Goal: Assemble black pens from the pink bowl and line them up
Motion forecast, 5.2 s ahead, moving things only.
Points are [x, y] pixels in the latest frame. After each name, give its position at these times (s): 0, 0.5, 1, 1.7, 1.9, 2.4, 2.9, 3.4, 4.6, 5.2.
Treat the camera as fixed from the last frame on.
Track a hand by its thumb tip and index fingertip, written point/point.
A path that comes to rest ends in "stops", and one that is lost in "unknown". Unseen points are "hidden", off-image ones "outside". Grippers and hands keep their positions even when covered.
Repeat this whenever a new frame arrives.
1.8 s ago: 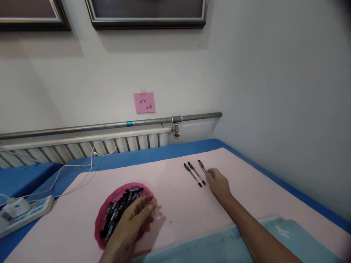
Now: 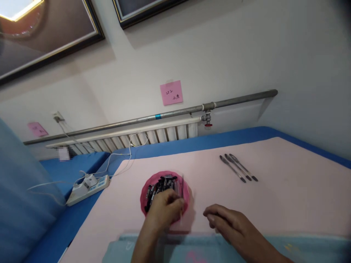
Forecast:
black ink refill: [183, 194] [219, 204] [221, 203] [245, 188] [244, 189] [243, 190] [232, 197] [214, 205] [223, 201] [223, 202]
clear pen barrel: hidden [178, 191] [178, 190] [204, 204] [205, 204] [206, 206] [213, 210] [216, 213] [223, 206] [223, 207]
left hand: [184, 201]/[181, 206] [179, 193]/[180, 192] [176, 195]/[178, 186] [204, 211]/[212, 206] [204, 211]/[211, 207] [203, 214]/[212, 210] [210, 214]/[218, 212] [221, 211]/[214, 203] [157, 195]/[162, 191] [160, 199]/[163, 196]
right hand: [208, 213]/[207, 222] [212, 200]/[214, 217] [215, 197]/[216, 211] [241, 184]/[236, 188] [240, 184]/[235, 189] [242, 185]/[237, 190] [226, 194]/[222, 199] [212, 214]/[212, 213] [214, 205]/[217, 209] [215, 206]/[218, 211]

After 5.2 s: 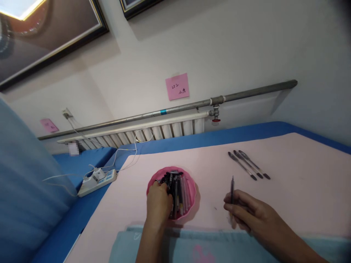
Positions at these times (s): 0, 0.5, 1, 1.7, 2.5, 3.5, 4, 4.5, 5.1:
black ink refill: [232, 199] [232, 201] [240, 194] [251, 192] [248, 194] [247, 194] [246, 195] stops
clear pen barrel: [232, 204] [232, 204] [238, 197] [248, 193] [245, 195] stops
black pen end plug: hidden hidden hidden [223, 205] [218, 203] [220, 204] [221, 204] [224, 206] [227, 211]
left hand: [166, 194]/[169, 191] [166, 194]/[168, 192] [186, 190]/[186, 188] [224, 203]/[219, 203] [224, 205]/[213, 197] [222, 196]/[225, 215] [224, 202]/[221, 214] [225, 206]/[224, 219] [227, 212]/[225, 222]
right hand: [224, 203]/[227, 208] [224, 203]/[227, 208] [230, 195]/[230, 198] [243, 191]/[242, 191] [237, 189]/[240, 200] [236, 189]/[239, 199] [235, 188]/[238, 199] [236, 187]/[241, 199] [235, 187]/[243, 200]

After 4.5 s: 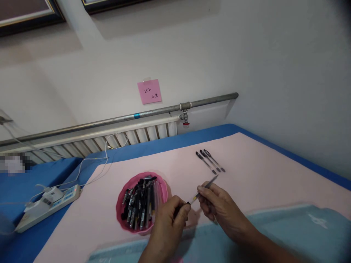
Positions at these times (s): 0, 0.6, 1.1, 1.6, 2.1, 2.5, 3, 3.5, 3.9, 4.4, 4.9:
clear pen barrel: [202, 191] [203, 191] [202, 192] [199, 195] [196, 201] [194, 205] [193, 203] [194, 203] [194, 203] [192, 211] [188, 221]
black pen end plug: [188, 205] [191, 208] [194, 211] [199, 218] [202, 227] [200, 230] [198, 228] [199, 228] [199, 228] [203, 236] [208, 248]
black rubber pen grip: hidden hidden hidden hidden hidden hidden hidden hidden hidden [141, 189] [165, 193]
left hand: [189, 204]/[188, 217] [191, 209]/[189, 219] [193, 214]/[191, 222] [200, 221]/[198, 225] [148, 185]/[150, 188] [131, 188]/[134, 191] [128, 194]/[132, 193] [127, 194]/[130, 194] [134, 196]/[137, 194] [141, 186]/[140, 182] [164, 188]/[161, 185]
right hand: [197, 185]/[201, 194] [196, 185]/[203, 195] [196, 185]/[204, 195] [193, 187]/[196, 201] [190, 194]/[197, 206] [188, 198]/[198, 209] [186, 199]/[197, 207] [186, 199]/[197, 207] [186, 199]/[196, 207] [185, 207]/[195, 215] [183, 223]/[191, 229]

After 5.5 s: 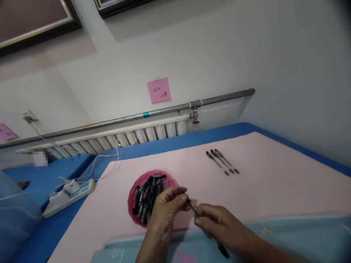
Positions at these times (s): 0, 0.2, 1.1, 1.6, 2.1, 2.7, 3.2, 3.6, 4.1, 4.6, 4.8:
clear pen barrel: [205, 224] [207, 225] [210, 206] [210, 205] [209, 205] [209, 205] [207, 207] [207, 208] [207, 208] [204, 216] [204, 221]
black pen end plug: [224, 251] [226, 253] [222, 232] [222, 229] [221, 229] [220, 230] [220, 232] [219, 233] [219, 233] [220, 244] [222, 250]
black rubber pen grip: [187, 199] [193, 205] [199, 186] [200, 184] [200, 185] [199, 186] [198, 188] [197, 189] [197, 190] [193, 197] [191, 203]
silver pen tip cone: hidden hidden hidden hidden hidden hidden hidden hidden hidden [172, 184] [182, 186]
left hand: [187, 195]/[185, 189] [192, 198]/[190, 196] [136, 180]/[137, 181] [127, 186]/[128, 182] [132, 188]/[136, 185] [142, 183]/[146, 179] [144, 183]/[145, 180] [142, 184]/[143, 183] [141, 186]/[142, 184] [172, 183]/[170, 179] [181, 187]/[181, 184]
right hand: [196, 219]/[204, 227] [197, 218]/[205, 226] [199, 199]/[211, 210] [201, 198]/[211, 209] unknown

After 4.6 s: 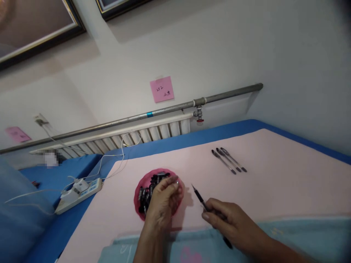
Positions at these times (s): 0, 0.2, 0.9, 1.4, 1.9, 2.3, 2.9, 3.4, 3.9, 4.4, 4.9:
clear pen barrel: [211, 216] [211, 220] [211, 219] [212, 217] [213, 218] [207, 214] [204, 210] [207, 205] [210, 200] [214, 195] [214, 197]
black pen end plug: [228, 243] [231, 250] [232, 250] hidden hidden hidden hidden hidden hidden hidden hidden
black rubber pen grip: [199, 196] [197, 201] [197, 201] [198, 198] [199, 197] [189, 193] [187, 190] [191, 190] [195, 183] [198, 176] [198, 178]
silver pen tip cone: [177, 183] [187, 185] [188, 187] [191, 188] [193, 189] [184, 186] [182, 184] [185, 186] [183, 185] [193, 169] [192, 172]
left hand: [177, 182]/[176, 178] [187, 186]/[186, 183] [188, 186]/[187, 184] [191, 187]/[189, 185] [195, 188]/[195, 189] [185, 184]/[184, 185] [182, 182]/[180, 183] [185, 182]/[185, 184] [179, 183]/[180, 181] [160, 206]/[159, 208] [160, 199]/[158, 201]
right hand: [204, 211]/[214, 220] [204, 219]/[214, 227] [204, 218]/[217, 225] [205, 213]/[214, 222] [205, 210]/[213, 222] [204, 219]/[207, 216] [204, 211]/[207, 218] [203, 211]/[208, 215] unknown

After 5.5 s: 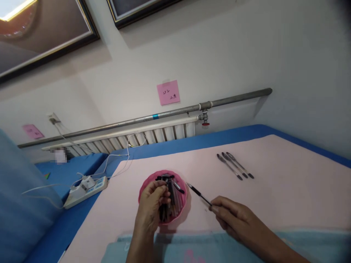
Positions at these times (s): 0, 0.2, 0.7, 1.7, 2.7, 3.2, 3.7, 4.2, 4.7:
clear pen barrel: [211, 205] [213, 201] [213, 201] [214, 202] [208, 208] [209, 208] [229, 179] [230, 175] [229, 169]
clear pen cap with black clip: [178, 188] [180, 188] [180, 187] [179, 185] [177, 184] [189, 191] [217, 169] [220, 162] [221, 159]
left hand: [167, 186]/[165, 184] [170, 188]/[171, 183] [177, 187]/[182, 177] [177, 183]/[175, 172] [176, 184]/[172, 182] [196, 192]/[191, 191] [194, 189]/[189, 184] [192, 190]/[188, 186] [162, 182]/[162, 181]
right hand: [210, 205]/[216, 218] [212, 201]/[216, 212] [213, 201]/[216, 211] [213, 202]/[216, 212] [210, 208]/[211, 217] [210, 207]/[213, 219] [232, 182]/[229, 188] [234, 186]/[235, 180] [232, 179]/[234, 178]

